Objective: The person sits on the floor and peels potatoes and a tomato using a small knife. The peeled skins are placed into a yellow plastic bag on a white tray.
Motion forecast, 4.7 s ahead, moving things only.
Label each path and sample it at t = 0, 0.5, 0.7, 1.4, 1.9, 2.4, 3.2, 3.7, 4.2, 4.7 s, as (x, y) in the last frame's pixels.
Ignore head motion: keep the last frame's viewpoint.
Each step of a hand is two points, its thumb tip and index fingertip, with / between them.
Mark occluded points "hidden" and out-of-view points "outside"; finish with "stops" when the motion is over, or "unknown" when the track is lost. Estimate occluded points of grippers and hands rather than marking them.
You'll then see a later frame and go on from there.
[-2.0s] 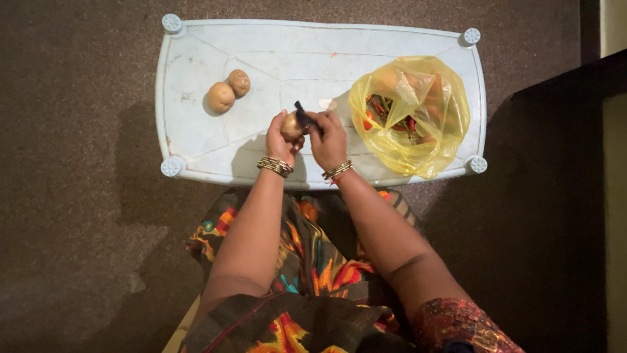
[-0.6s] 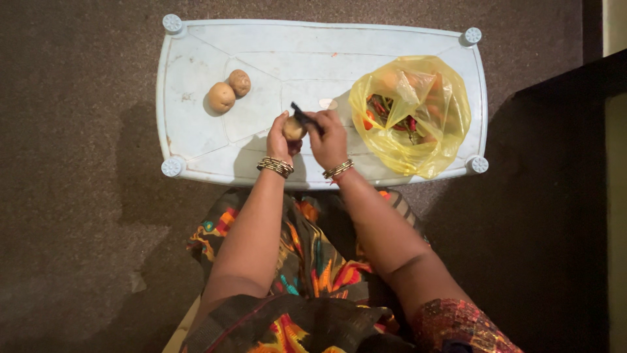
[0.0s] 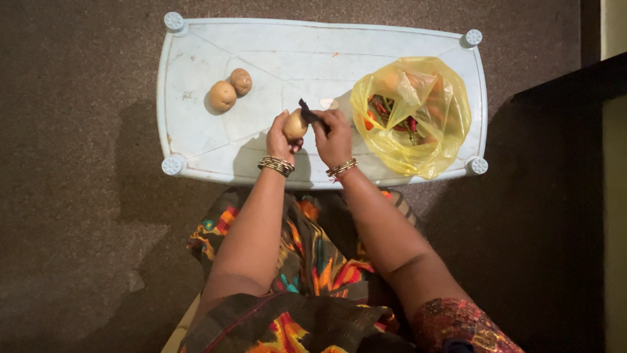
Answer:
small black cloth: (310, 115) (307, 115) (298, 125) (297, 123) (294, 125) (288, 127) (302, 118) (306, 117) (305, 117) (301, 119)
right hand: (314, 122)/(312, 112) (311, 123)/(310, 113) (304, 132)/(300, 121) (302, 131)/(300, 120) (301, 132)/(298, 120) (299, 134)/(296, 124) (306, 128)/(304, 117) stops

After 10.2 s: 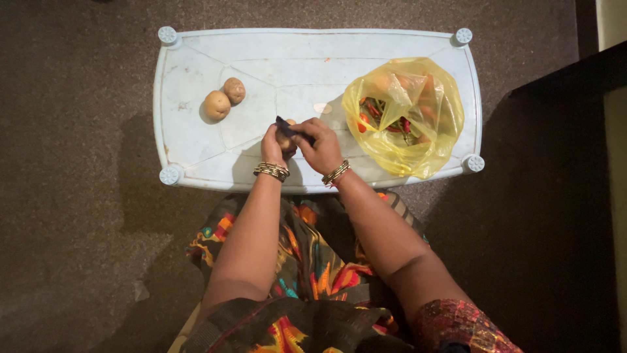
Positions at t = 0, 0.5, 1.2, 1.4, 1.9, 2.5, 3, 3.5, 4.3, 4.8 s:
small black cloth: (288, 129) (286, 130) (294, 126) (288, 130) (289, 128) (296, 125) (297, 124) (294, 127) (307, 131) (310, 131)
right hand: (296, 137)/(293, 129) (296, 139)/(292, 129) (299, 134)/(297, 125) (297, 138)/(293, 128) (297, 137)/(295, 127) (300, 133)/(299, 125) (301, 133)/(300, 125) (300, 134)/(297, 125) (307, 126)/(308, 120) (309, 125)/(308, 121)

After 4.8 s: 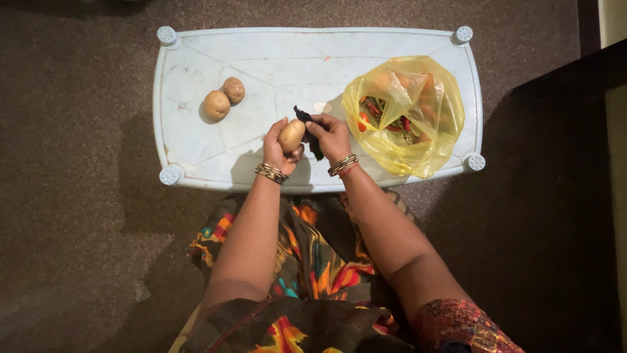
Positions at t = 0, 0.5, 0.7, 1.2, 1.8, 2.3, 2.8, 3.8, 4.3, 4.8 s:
small black cloth: (310, 130) (304, 137) (298, 138) (299, 137) (299, 138) (307, 136) (318, 132) stops
left hand: (283, 118)/(297, 128) (276, 119)/(289, 127) (274, 119)/(287, 126) (277, 118)/(295, 124) (281, 120)/(294, 125) (280, 118)/(295, 115) (315, 142)/(304, 111) (308, 145)/(303, 115) (305, 146)/(306, 119) (308, 145)/(301, 120)
right hand: (309, 125)/(307, 121) (301, 132)/(302, 123) (297, 140)/(296, 131) (300, 137)/(299, 129) (300, 138)/(299, 130) (305, 131)/(306, 125) (316, 123)/(315, 118) stops

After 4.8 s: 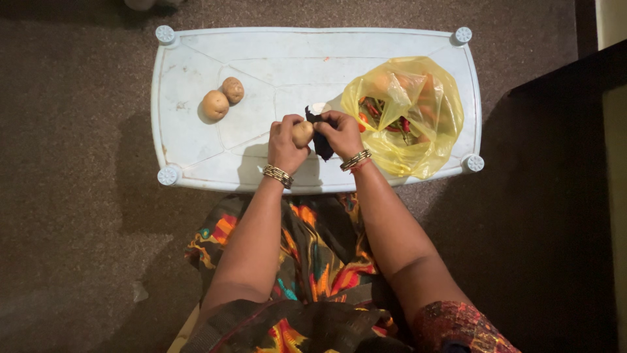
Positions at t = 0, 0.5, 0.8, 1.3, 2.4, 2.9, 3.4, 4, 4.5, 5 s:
light brown potato: (302, 133) (301, 132) (302, 133) (303, 135) (300, 138) (299, 135) (292, 129) stops
small black cloth: (319, 136) (319, 131) (319, 132) (317, 135) (307, 129) (304, 125) (299, 128) (303, 123) (309, 119) (303, 121)
left hand: (307, 145)/(301, 120) (302, 141)/(302, 119) (303, 141)/(303, 118) (302, 144)/(306, 120) (307, 144)/(300, 126) (311, 140)/(299, 128) (306, 132)/(291, 117) (304, 132)/(292, 119) (299, 122)/(300, 122) (287, 115)/(297, 119)
right hand: (317, 124)/(318, 121) (318, 121)/(319, 117) (317, 123)/(317, 120) (317, 123)/(319, 119) (305, 134)/(307, 126) (308, 129)/(307, 121) (304, 134)/(301, 125) (310, 129)/(306, 121) (313, 121)/(311, 114) (308, 125)/(306, 117)

